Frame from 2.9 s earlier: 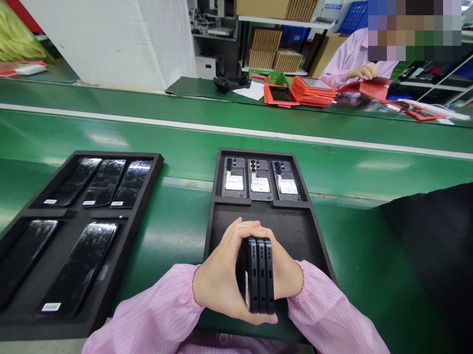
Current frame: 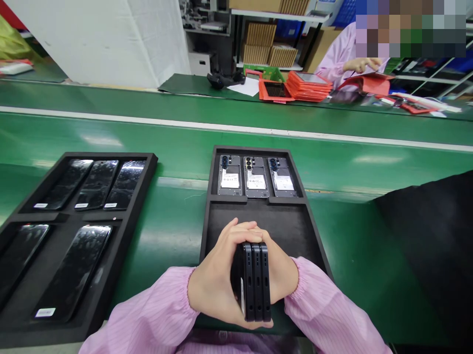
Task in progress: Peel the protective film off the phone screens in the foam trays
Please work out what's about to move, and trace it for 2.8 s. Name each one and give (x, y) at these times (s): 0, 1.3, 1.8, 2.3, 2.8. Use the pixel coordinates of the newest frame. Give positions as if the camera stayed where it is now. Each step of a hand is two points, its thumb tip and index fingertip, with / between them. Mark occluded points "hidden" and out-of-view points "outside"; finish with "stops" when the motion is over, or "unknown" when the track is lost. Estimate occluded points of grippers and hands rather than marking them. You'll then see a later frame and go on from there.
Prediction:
stack of three black phones: (254, 282) (257, 271) (255, 277) (256, 262) (260, 253)
left hand: (277, 334)/(262, 240) (276, 316)/(264, 233) (272, 313)/(260, 238) (273, 308)/(286, 297) (261, 297)/(256, 235)
right hand: (238, 304)/(243, 238) (241, 299)/(242, 233) (256, 298)/(235, 236) (253, 223)/(235, 232) (250, 250)/(255, 201)

